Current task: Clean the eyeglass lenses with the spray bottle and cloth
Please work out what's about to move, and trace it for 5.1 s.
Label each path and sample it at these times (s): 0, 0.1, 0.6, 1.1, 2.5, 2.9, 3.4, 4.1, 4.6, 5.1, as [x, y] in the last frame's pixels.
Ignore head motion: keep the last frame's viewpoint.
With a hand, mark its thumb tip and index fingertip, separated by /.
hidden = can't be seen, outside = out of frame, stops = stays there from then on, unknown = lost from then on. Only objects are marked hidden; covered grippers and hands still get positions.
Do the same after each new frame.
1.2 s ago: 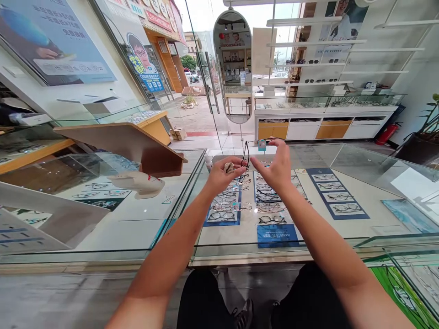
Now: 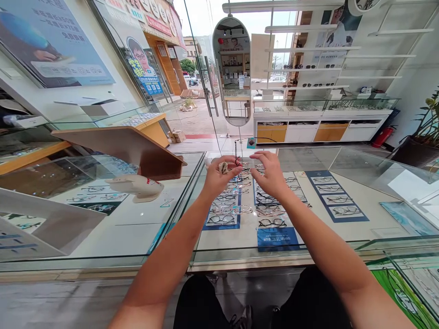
thin black round eyeglasses: [239, 159] [241, 160] [250, 165] [257, 159] [263, 154] [259, 158] [246, 165] [247, 163] [253, 161] [257, 159]
small white spray bottle: [208, 165] [208, 165] [208, 165] hidden [216, 157] [216, 161] [215, 169] [212, 169] [212, 165] [202, 161]
beige cleaning cloth: [223, 168] [225, 169] [232, 175] [219, 166] [216, 177] [226, 185] [219, 186] hidden hidden [207, 167]
left hand: [245, 168]/[238, 164] [246, 170]/[240, 166] [251, 179]/[249, 170] [232, 158]/[215, 145] [222, 153]/[221, 159] [227, 157]/[226, 158] [218, 151]/[228, 170] [231, 159]/[230, 174] [226, 158]/[224, 167] [213, 160]/[208, 162]
right hand: [252, 169]/[248, 158] [245, 169]/[243, 162] [243, 170]/[241, 175] [253, 161]/[247, 164] [256, 156]/[250, 161] [254, 159]/[247, 163] [243, 169]/[237, 175] [245, 167]/[239, 172] [253, 159]/[248, 163] [258, 156]/[251, 160]

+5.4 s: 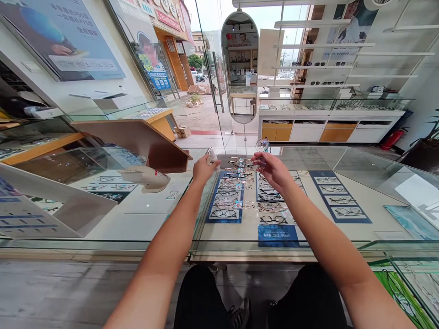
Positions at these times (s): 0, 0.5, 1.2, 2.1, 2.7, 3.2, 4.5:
beige cleaning cloth: [213, 164] [215, 166] [211, 165] [242, 177] [245, 179] stops
left hand: [220, 161]/[214, 161] [222, 163]/[216, 163] [207, 151]/[201, 149] [245, 159]/[244, 164] [250, 164]/[248, 166] [256, 173]/[255, 173] [259, 173]/[256, 174]
right hand: [262, 152]/[256, 156] [262, 152]/[255, 155] [264, 151]/[257, 154] [257, 156]/[251, 161] [255, 157]/[248, 160] [254, 157]/[247, 161] [255, 158]/[250, 164]

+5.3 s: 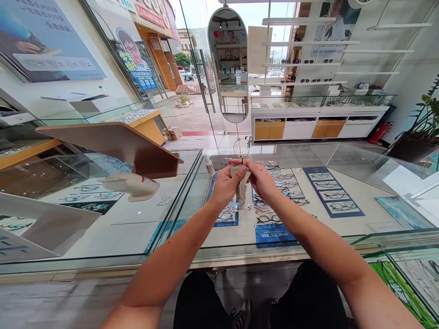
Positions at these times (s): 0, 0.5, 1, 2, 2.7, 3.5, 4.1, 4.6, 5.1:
thin black round eyeglasses: [242, 156] [244, 159] [246, 156] [237, 173] [240, 172] [235, 177] [240, 172] [237, 175] [243, 167]
beige cleaning cloth: [241, 185] [240, 187] [232, 174] [230, 178] [233, 170] [231, 179] [235, 174] [230, 177] [235, 170]
left hand: [248, 166]/[245, 173] [240, 161]/[245, 174] [225, 153]/[233, 162] [237, 161]/[234, 166] [244, 169]/[236, 162] [233, 157]/[231, 171] [236, 162]/[238, 163] [239, 161]/[236, 166] [226, 150]/[235, 158]
right hand: [245, 161]/[232, 167] [244, 162]/[235, 164] [249, 158]/[246, 163] [240, 173]/[239, 181] [242, 171]/[242, 178] [237, 178]/[237, 186] [241, 171]/[241, 179] [236, 177]/[237, 183] [246, 165]/[246, 173]

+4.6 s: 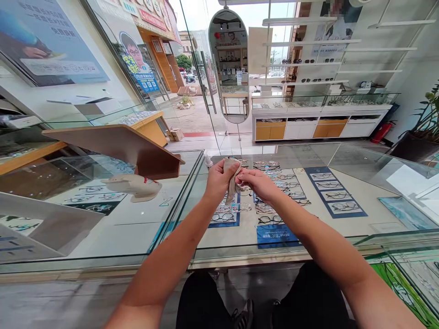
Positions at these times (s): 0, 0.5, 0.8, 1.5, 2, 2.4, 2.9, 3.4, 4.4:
thin black round eyeglasses: [238, 175] [244, 168] [245, 161] [245, 163] [245, 165] [251, 157] [263, 155] [261, 154] [239, 171]
beige cleaning cloth: [231, 177] [236, 171] [235, 171] [241, 180] [239, 185] [243, 185] [239, 180] [236, 171] [232, 169]
left hand: [239, 162]/[237, 167] [227, 150]/[236, 158] [226, 150]/[236, 152] [233, 157]/[241, 163] [241, 174]/[241, 173] [242, 171]/[240, 171] [235, 166]/[230, 165] [230, 158]/[222, 160] [236, 162]/[229, 158]
right hand: [237, 177]/[237, 184] [246, 166]/[247, 173] [247, 163]/[244, 168] [243, 166]/[241, 172] [248, 166]/[244, 173] [255, 159]/[252, 166] [267, 156]/[266, 164] [260, 153]/[255, 158] [238, 174]/[238, 182]

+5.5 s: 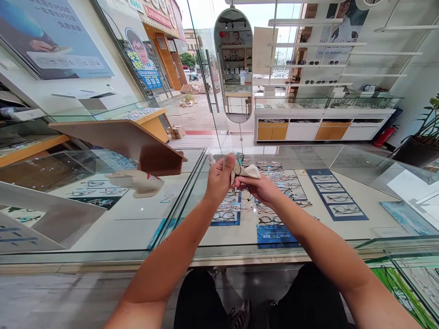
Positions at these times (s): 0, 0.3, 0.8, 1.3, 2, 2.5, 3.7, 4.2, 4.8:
thin black round eyeglasses: [238, 175] [243, 171] [242, 174] [239, 175] [254, 157] [249, 157] [285, 115] [294, 119] [257, 88]
beige cleaning cloth: [245, 171] [237, 171] [240, 168] [242, 170] [248, 177] [248, 179] [236, 122] [240, 133] [198, 116]
left hand: [234, 156]/[236, 171] [243, 165]/[242, 171] [247, 170]/[241, 169] [233, 154]/[238, 170] [245, 161]/[254, 172] [258, 174]/[255, 174] [281, 127]/[255, 84] [282, 136]/[266, 87] [245, 104]/[210, 71]
right hand: [237, 178]/[238, 184] [244, 174]/[245, 179] [242, 177]/[242, 178] [238, 177]/[239, 180] [255, 157]/[250, 159] [249, 161]/[243, 163] [290, 115]/[287, 135] [294, 124]/[297, 148] [283, 118]/[306, 84]

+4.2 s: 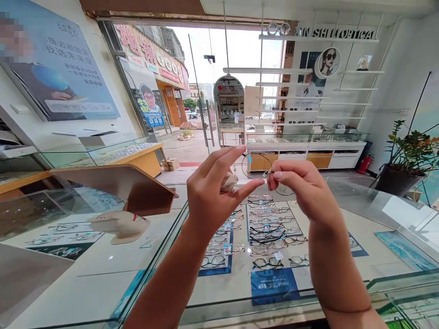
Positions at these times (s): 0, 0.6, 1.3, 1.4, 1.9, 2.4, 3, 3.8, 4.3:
thin black round eyeglasses: [271, 171] [242, 150] [243, 149] [244, 149] [250, 147] [246, 146] stops
beige cleaning cloth: [229, 183] [197, 172] [195, 171] [198, 170] [206, 171] [203, 169] stops
left hand: [264, 183]/[248, 151] [233, 160]/[208, 142] [234, 159]/[208, 148] [235, 160]/[209, 149] [237, 160]/[219, 142] [232, 157]/[216, 141] [232, 158]/[217, 140] [235, 158]/[220, 149] [236, 158]/[216, 148]
right hand: [272, 174]/[276, 193] [263, 169]/[277, 146] [260, 165]/[275, 146] [260, 165]/[275, 146] [266, 161]/[280, 144] [262, 162]/[275, 150] [259, 165]/[271, 158] [262, 160]/[271, 141] [263, 161]/[270, 147]

